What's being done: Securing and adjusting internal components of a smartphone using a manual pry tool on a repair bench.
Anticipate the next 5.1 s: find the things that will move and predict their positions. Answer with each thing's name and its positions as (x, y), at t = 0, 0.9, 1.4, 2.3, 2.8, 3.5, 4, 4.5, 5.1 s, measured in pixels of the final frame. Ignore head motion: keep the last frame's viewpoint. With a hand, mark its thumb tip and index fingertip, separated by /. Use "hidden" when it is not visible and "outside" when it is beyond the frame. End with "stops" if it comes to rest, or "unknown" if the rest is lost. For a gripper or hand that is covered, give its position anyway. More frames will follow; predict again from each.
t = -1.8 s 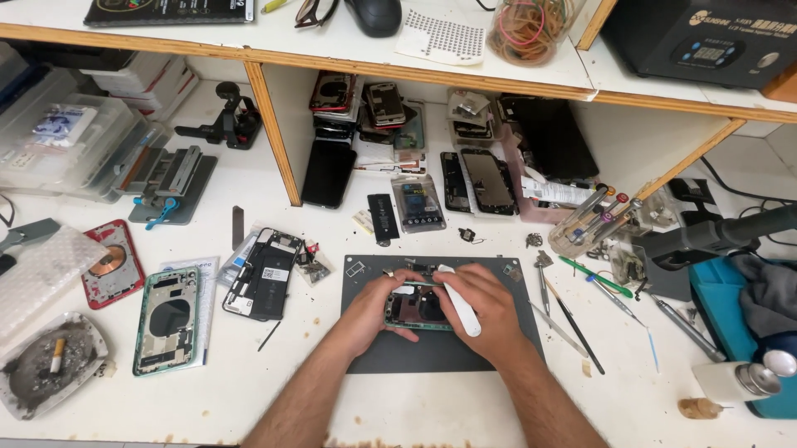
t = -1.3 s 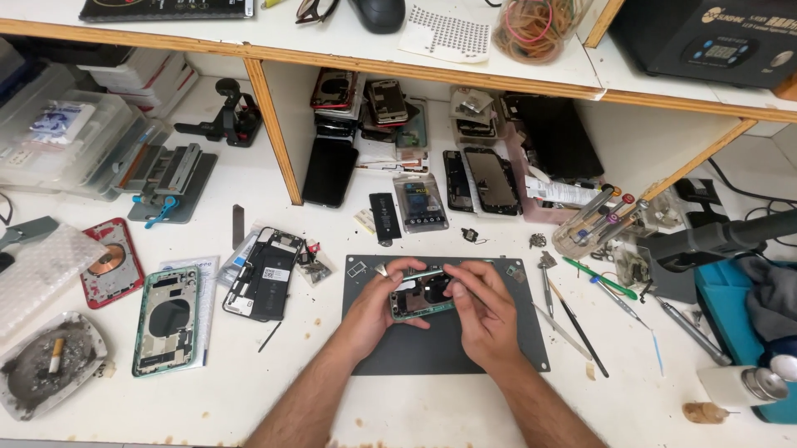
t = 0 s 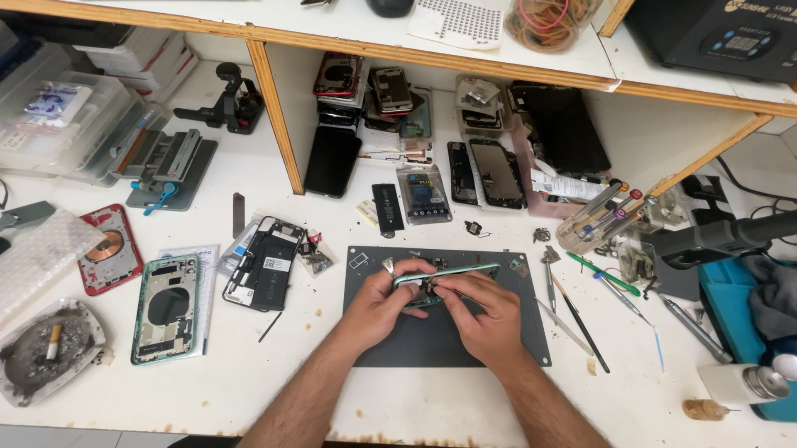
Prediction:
green phone housing: (438, 281) (432, 280) (431, 281) (428, 295) (430, 297) (430, 296) (432, 297) (436, 309) (422, 300)
flat metal pry tool: (466, 307) (461, 318) (457, 321) (454, 301) (459, 297) (459, 291) (462, 293) (482, 278) (480, 280)
left hand: (417, 287)/(432, 268) (413, 287)/(430, 267) (414, 287)/(433, 266) (417, 292)/(435, 273) (419, 291)/(436, 273) (424, 292)/(442, 271) (423, 293)/(440, 275) (411, 278)/(429, 268) (420, 305)/(429, 247)
right hand: (438, 287)/(434, 280) (437, 291)/(425, 289) (438, 292)/(424, 290) (438, 285)/(429, 283) (440, 284)/(432, 279) (441, 283)/(437, 275) (440, 281)/(457, 308) (496, 283)/(488, 298) (446, 276)/(475, 298)

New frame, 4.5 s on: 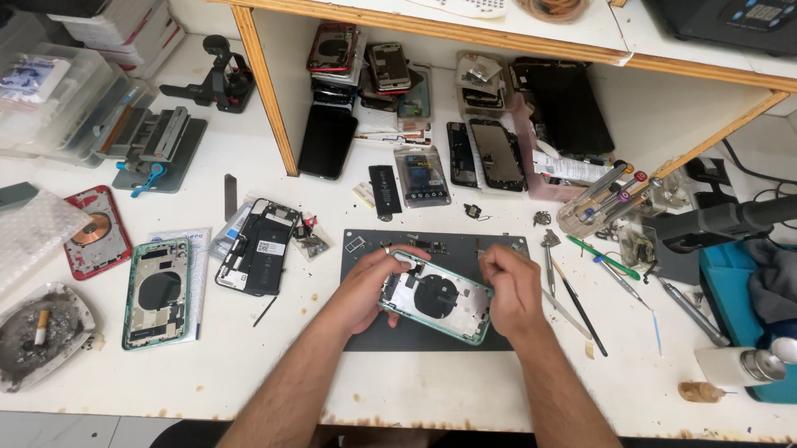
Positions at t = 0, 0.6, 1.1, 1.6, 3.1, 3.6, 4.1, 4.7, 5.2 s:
green phone housing: (436, 296) (422, 287) (404, 281) (406, 292) (424, 300) (426, 307) stops
flat metal pry tool: (483, 265) (481, 267) (469, 279) (457, 291) (467, 289) stops
small black and silver phone component: hidden (406, 240) (417, 236) (428, 248) hidden hidden (444, 257) stops
left hand: (411, 265)/(429, 254) (420, 293)/(429, 233) (384, 226)/(424, 249) (428, 254)/(418, 292) (418, 258)/(437, 287) (417, 262)/(433, 298) (417, 257)/(432, 306) (405, 263)/(416, 310) (414, 264)/(420, 303)
right hand: (497, 270)/(489, 285) (447, 263)/(477, 285) (465, 255)/(445, 253) (432, 276)/(428, 264) (442, 267)/(440, 259) (450, 270)/(445, 266) (451, 269)/(448, 270) (444, 274)/(445, 268) (443, 272)/(444, 265)

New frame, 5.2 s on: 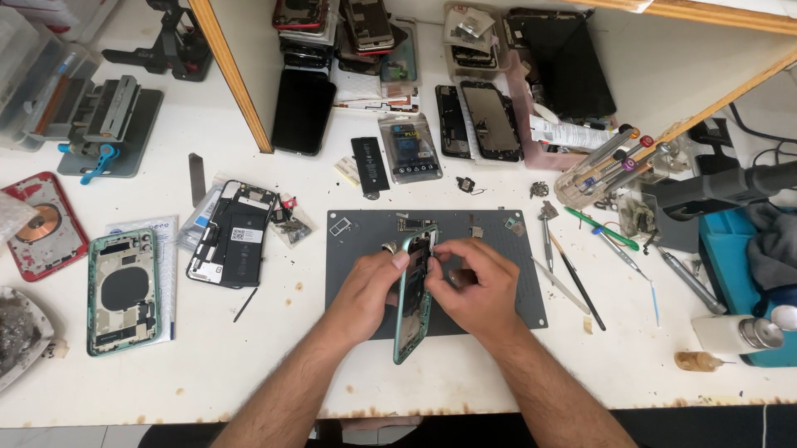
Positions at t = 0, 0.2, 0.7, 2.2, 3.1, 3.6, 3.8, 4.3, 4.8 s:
left hand: (401, 250)/(410, 290) (402, 250)/(411, 290) (392, 250)/(401, 295) (383, 248)/(425, 270) (379, 248)/(420, 255) (377, 247)/(423, 253) (377, 245)/(423, 250) (386, 251)/(431, 252) (391, 252)/(429, 253)
right hand: (433, 257)/(435, 250) (440, 255)/(436, 250) (441, 255)/(439, 255) (444, 258)/(444, 256) (440, 258)/(443, 257) (441, 257)/(442, 252) (446, 258)/(441, 252) (450, 254)/(447, 233) (441, 252)/(441, 234)

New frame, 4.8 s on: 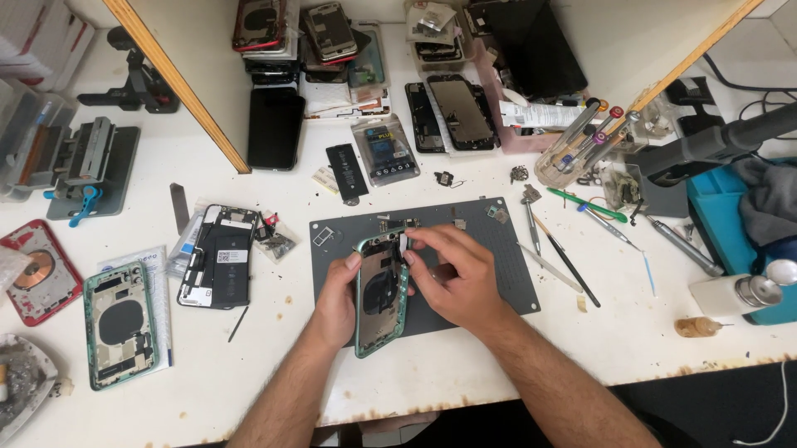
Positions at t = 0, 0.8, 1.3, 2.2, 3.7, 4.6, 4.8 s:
green phone housing: (382, 292) (385, 283) (384, 283) (378, 281) (370, 281) (385, 289) (379, 287)
flat metal pry tool: (443, 270) (444, 265) (445, 263) (454, 244) (493, 258) (505, 233) (491, 229)
small black and silver phone component: (403, 245) (404, 246) (405, 247) (408, 237) (455, 264) (440, 262) (440, 262)
left hand: (363, 256)/(402, 252) (379, 268)/(404, 238) (372, 261)/(409, 248) (367, 267)/(402, 255) (340, 243)/(387, 235) (359, 258)/(412, 252) (404, 280)/(411, 272)
right hand: (412, 250)/(407, 232) (411, 250)/(411, 245) (410, 253)/(414, 247) (418, 251)/(418, 245) (470, 264)/(467, 259) (498, 230)/(461, 213) (493, 224)/(459, 201)

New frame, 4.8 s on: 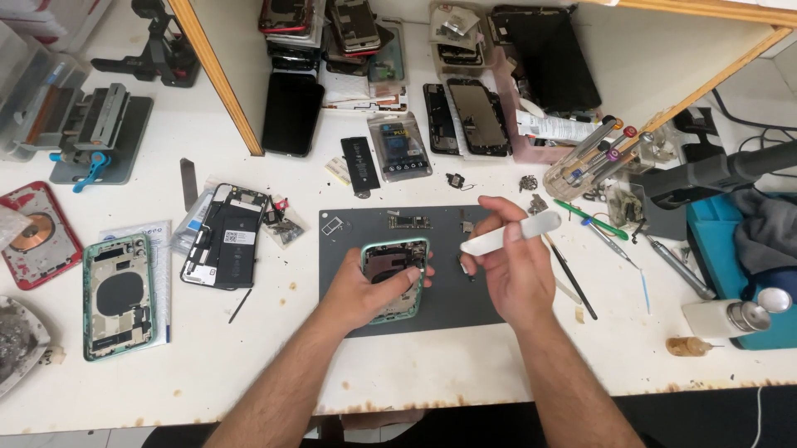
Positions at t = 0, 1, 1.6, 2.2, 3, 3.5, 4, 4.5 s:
flat metal pry tool: (511, 233) (477, 300) (480, 299) (484, 265) (472, 263) stops
left hand: (421, 275)/(426, 268) (424, 275)/(414, 291) (428, 278)/(425, 286) (425, 268)/(422, 277) (408, 261)/(400, 257) (404, 263)/(396, 259) (409, 266)/(400, 260) (422, 267)/(407, 263)
right hand: (514, 228)/(481, 202) (448, 278)/(444, 268) (454, 285)/(453, 276) (455, 271)/(459, 259) (438, 259)/(449, 257) (438, 258)/(449, 261) (438, 254)/(446, 254) (443, 257)/(453, 257)

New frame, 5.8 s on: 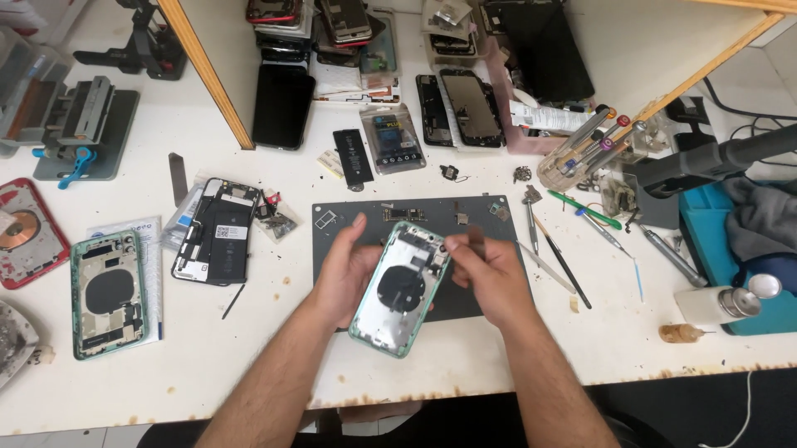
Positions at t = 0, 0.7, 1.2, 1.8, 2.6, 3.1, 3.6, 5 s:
green phone housing: (401, 289) (352, 229) (344, 237) (348, 236) (345, 236) (344, 236) (349, 238) (406, 247)
flat metal pry tool: (477, 244) (437, 282) (478, 251) (415, 275) (403, 282) (401, 281) (410, 273) (491, 211)
left hand: (361, 220)/(429, 261) (299, 229)/(357, 186) (271, 220)/(368, 192) (282, 215)/(377, 189) (275, 218)/(377, 194) (279, 212)/(376, 200) (283, 214)/(386, 196) (371, 242)/(424, 238)
right hand: (447, 242)/(441, 255) (410, 275)/(424, 308) (482, 248)/(450, 247) (397, 275)/(386, 262) (385, 281)/(371, 271) (382, 284)/(372, 277) (394, 275)/(384, 268) (457, 201)/(442, 201)

